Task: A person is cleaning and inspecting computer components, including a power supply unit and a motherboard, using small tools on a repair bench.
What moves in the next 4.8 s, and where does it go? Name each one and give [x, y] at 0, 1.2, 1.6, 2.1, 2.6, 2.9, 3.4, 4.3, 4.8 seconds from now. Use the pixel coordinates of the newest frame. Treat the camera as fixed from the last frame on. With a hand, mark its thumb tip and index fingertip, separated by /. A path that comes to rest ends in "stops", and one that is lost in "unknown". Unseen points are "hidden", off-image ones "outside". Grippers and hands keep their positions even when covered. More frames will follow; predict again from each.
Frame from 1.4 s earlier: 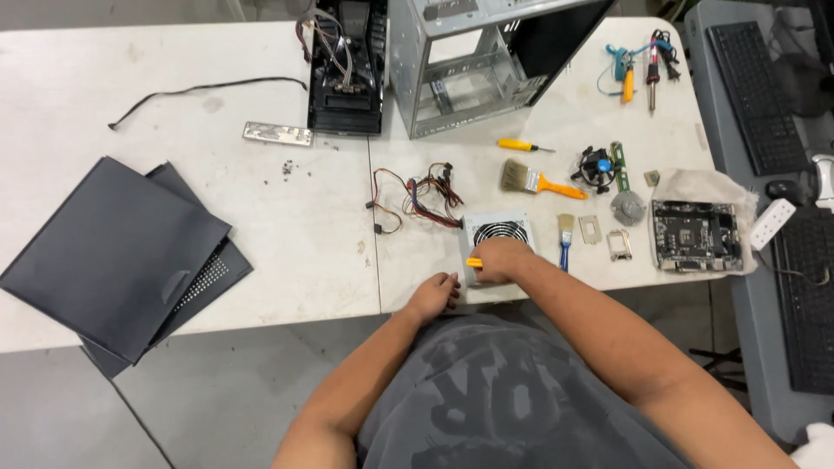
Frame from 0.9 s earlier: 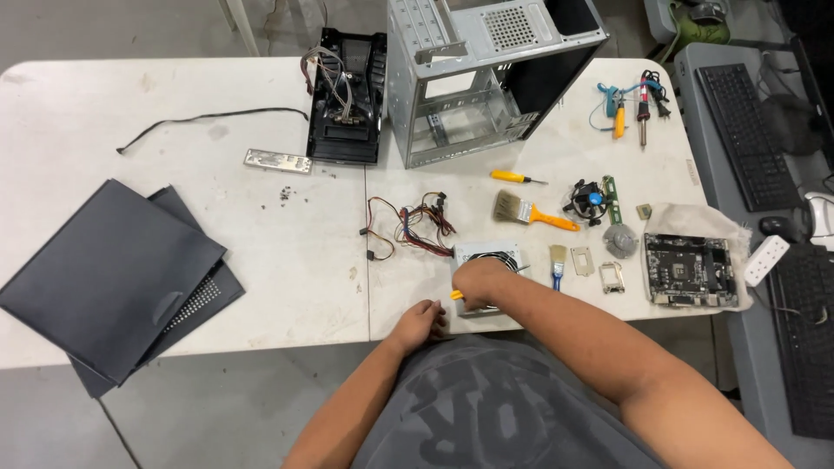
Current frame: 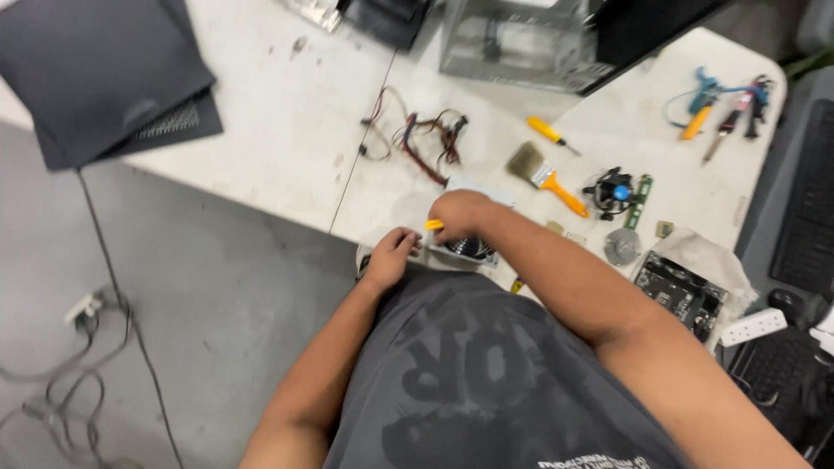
yellow-handled screwdriver: [435, 224] [461, 247] [453, 251] [444, 235] [446, 230] [444, 247] [449, 246] [448, 242] [448, 239]
left hand: [412, 236]/[418, 239] [432, 249]/[433, 239] [432, 249]/[433, 240] [439, 256]/[437, 242] [444, 245]/[451, 232] [438, 256]/[448, 244] [437, 251]/[449, 237] [449, 265]/[454, 252] [441, 248]/[447, 234]
right hand: [435, 242]/[439, 233] [459, 248]/[456, 240] [451, 252]/[450, 243] [436, 238]/[461, 236] [448, 241]/[460, 235] [437, 249]/[455, 247] [431, 241]/[457, 239] [439, 236]/[454, 239] [437, 241]/[468, 252]

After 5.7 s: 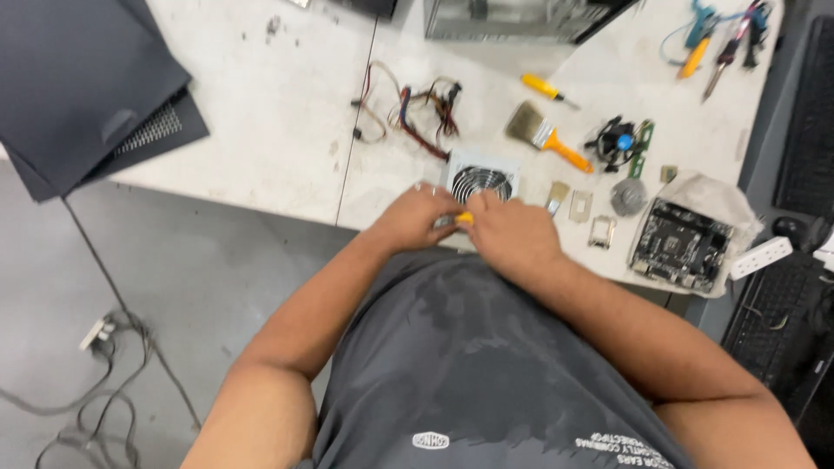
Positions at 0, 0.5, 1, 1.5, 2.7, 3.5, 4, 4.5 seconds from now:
yellow-handled screwdriver: [464, 218] [460, 220] [464, 221] [461, 216] hidden [589, 213] [513, 193] [513, 193]
left hand: [459, 229]/[464, 215] [458, 231]/[464, 220] [445, 230]/[447, 217] [443, 229]/[444, 217] [444, 226]/[446, 217] [463, 213]/[452, 200] [438, 181]/[431, 186] [445, 113]/[456, 123]
right hand: [466, 225]/[481, 216] [469, 225]/[479, 221] [464, 225]/[486, 227] [456, 221]/[475, 220] [459, 218]/[470, 220] [607, 232]/[593, 246] [537, 228]/[538, 212] [538, 239]/[531, 230]

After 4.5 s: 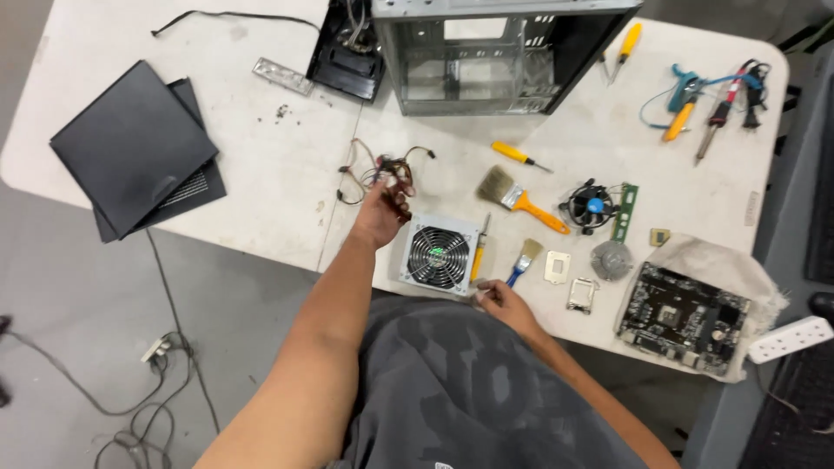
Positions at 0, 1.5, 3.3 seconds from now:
gray power supply with cables: [439, 255] [314, 227] [249, 191]
left hand: [391, 178]/[405, 186] [291, 187]/[288, 177] [263, 203]/[232, 156]
right hand: [482, 295]/[482, 286] [311, 237]/[342, 192] unknown

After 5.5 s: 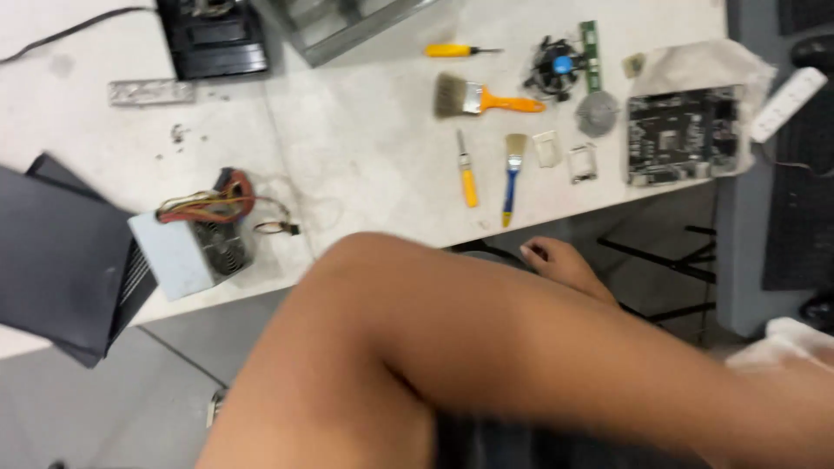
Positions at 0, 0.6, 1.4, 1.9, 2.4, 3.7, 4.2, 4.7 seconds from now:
black motherboard: [683, 135] [683, 135] [683, 135] [684, 135] [706, 128] [410, 208] [384, 207] [376, 225]
off-white cloth: [697, 68] [697, 68] [697, 68] [704, 65] [705, 67] [430, 104] [272, 198] [330, 217]
right hand: [523, 253]/[525, 256] [643, 153]/[627, 157] [681, 188]/[682, 192] [729, 159]/[726, 170] [780, 140]/[791, 134] [434, 123]/[430, 132] [408, 109]/[406, 115] [379, 156]/[381, 169]

